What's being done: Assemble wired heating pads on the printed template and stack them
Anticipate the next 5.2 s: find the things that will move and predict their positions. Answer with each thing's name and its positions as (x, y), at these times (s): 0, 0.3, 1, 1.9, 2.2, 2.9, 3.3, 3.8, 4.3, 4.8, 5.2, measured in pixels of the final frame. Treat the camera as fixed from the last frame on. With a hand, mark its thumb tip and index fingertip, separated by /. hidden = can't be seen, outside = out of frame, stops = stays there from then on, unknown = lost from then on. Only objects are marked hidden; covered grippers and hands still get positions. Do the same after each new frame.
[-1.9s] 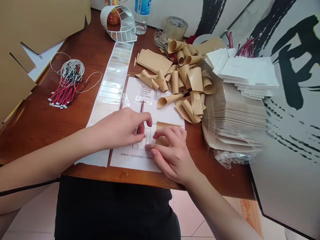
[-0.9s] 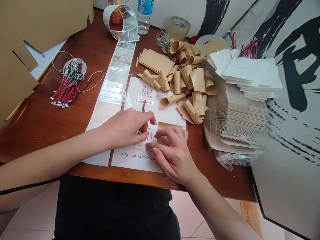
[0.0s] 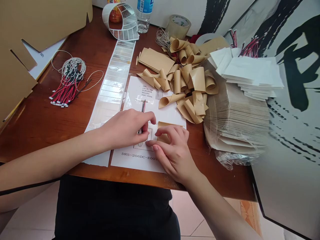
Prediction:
left hand: (145, 131)/(152, 126) (145, 132)/(153, 126) (145, 132)/(153, 126) (147, 126)/(151, 125) (146, 136)/(140, 136) (143, 132)/(140, 135) (142, 132)/(139, 135) (143, 132)/(141, 133) (142, 132)/(144, 130) (143, 135)/(144, 137) (143, 135)/(146, 130)
right hand: (155, 143)/(148, 148) (156, 142)/(148, 145) (156, 141)/(148, 143) (156, 141)/(148, 142) (156, 141)/(149, 142) (156, 140)/(148, 139) (156, 139)/(147, 137) (155, 139)/(147, 138) (156, 140)/(148, 138) stops

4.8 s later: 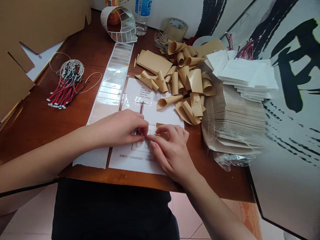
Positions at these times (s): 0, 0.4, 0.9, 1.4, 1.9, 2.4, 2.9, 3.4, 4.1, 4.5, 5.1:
left hand: (141, 137)/(142, 139) (141, 136)/(144, 132) (142, 136)/(146, 128) (140, 136)/(142, 132) (139, 136)/(140, 134) (140, 135)/(140, 133) (140, 131)/(140, 130) (141, 132)/(142, 129) stops
right hand: (154, 141)/(145, 138) (152, 141)/(145, 137) (152, 141)/(143, 135) (151, 141)/(144, 135) (154, 141)/(147, 139) (155, 142)/(147, 142) (153, 144)/(148, 146) (151, 146)/(144, 145) (148, 148)/(141, 147) (148, 150)/(140, 148) (147, 152)/(138, 150)

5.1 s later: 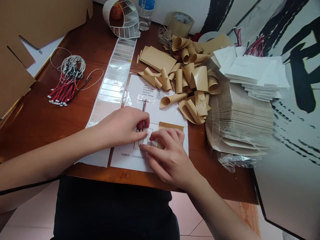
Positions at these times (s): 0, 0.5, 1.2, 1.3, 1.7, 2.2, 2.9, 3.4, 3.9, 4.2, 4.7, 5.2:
left hand: (144, 132)/(144, 130) (145, 132)/(144, 130) (140, 142)/(144, 133) (141, 142)/(146, 130) (140, 142)/(144, 129) (143, 134)/(148, 136) (142, 130)/(147, 133) (144, 129)/(142, 129) (140, 141)/(143, 133) (140, 142)/(149, 123) (139, 143)/(147, 126) (143, 130)/(146, 122)
right hand: (149, 151)/(141, 149) (151, 153)/(143, 149) (155, 141)/(148, 135) (156, 141)/(148, 133) (158, 141)/(149, 136) (158, 142)/(149, 139) (157, 143)/(148, 139) (156, 142)/(148, 138) (155, 143)/(150, 143) (154, 143)/(149, 142) (145, 147)/(147, 135) (142, 148)/(145, 127)

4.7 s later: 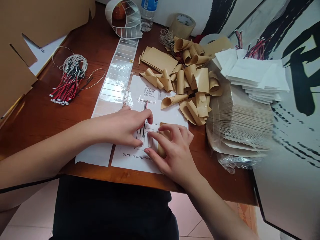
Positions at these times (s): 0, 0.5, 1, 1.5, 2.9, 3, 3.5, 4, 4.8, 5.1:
heating wire with red and black leads: (144, 128) (144, 127) (144, 127) (144, 128) (143, 129) (144, 129) (143, 127) (145, 116) stops
left hand: (141, 143)/(149, 126) (145, 130)/(147, 122) (144, 121)/(146, 113) (143, 123)/(147, 114) (144, 122)/(147, 117) (144, 122)/(147, 117) (148, 109)/(145, 113) (139, 109)/(135, 112) (101, 143)/(103, 126) (100, 134)/(103, 129)
right hand: (146, 147)/(148, 135) (143, 148)/(146, 127) (145, 145)/(147, 125) (151, 140)/(152, 131) (156, 154)/(144, 151) (152, 155)/(141, 150) (151, 152)/(142, 149) (170, 137)/(168, 142) (161, 142)/(158, 145) (110, 137)/(106, 131)

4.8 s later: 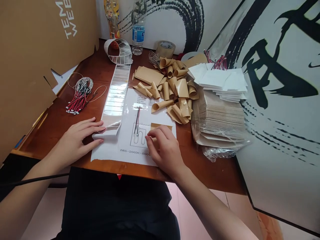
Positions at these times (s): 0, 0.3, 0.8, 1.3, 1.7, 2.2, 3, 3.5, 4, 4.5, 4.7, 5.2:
small silver foil sticker: hidden hidden hidden hidden (101, 126) (100, 126) (110, 117) (127, 123) (137, 127) (135, 133) stops
left hand: (104, 141)/(106, 129) (103, 134)/(106, 130) (106, 129)/(95, 114) (106, 130)/(98, 114) (105, 132)/(98, 115) (105, 133)/(99, 117) (93, 132)/(94, 126) (133, 121)/(127, 127) (135, 126)/(131, 131) (136, 123)/(135, 124) (136, 123)/(135, 124) (135, 129)/(135, 127)
right hand: (149, 136)/(147, 139) (110, 134)/(107, 131) (108, 130)/(108, 133) (105, 129)/(105, 130) (104, 130)/(106, 133) (106, 129)/(103, 133) (112, 118)/(110, 121) (132, 125)/(127, 127) (139, 130)/(137, 134) (137, 135)/(138, 141) stops

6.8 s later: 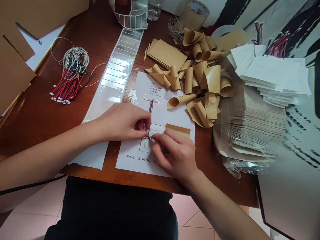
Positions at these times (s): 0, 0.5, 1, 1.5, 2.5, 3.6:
left hand: (143, 132)/(144, 130) (144, 134)/(145, 129) (142, 132)/(146, 126) (141, 131)/(146, 124) stops
right hand: (157, 139)/(152, 146) (153, 139)/(147, 140) (151, 141)/(146, 142) (152, 140)/(148, 143) (153, 138)/(147, 139) (151, 142)/(147, 145)

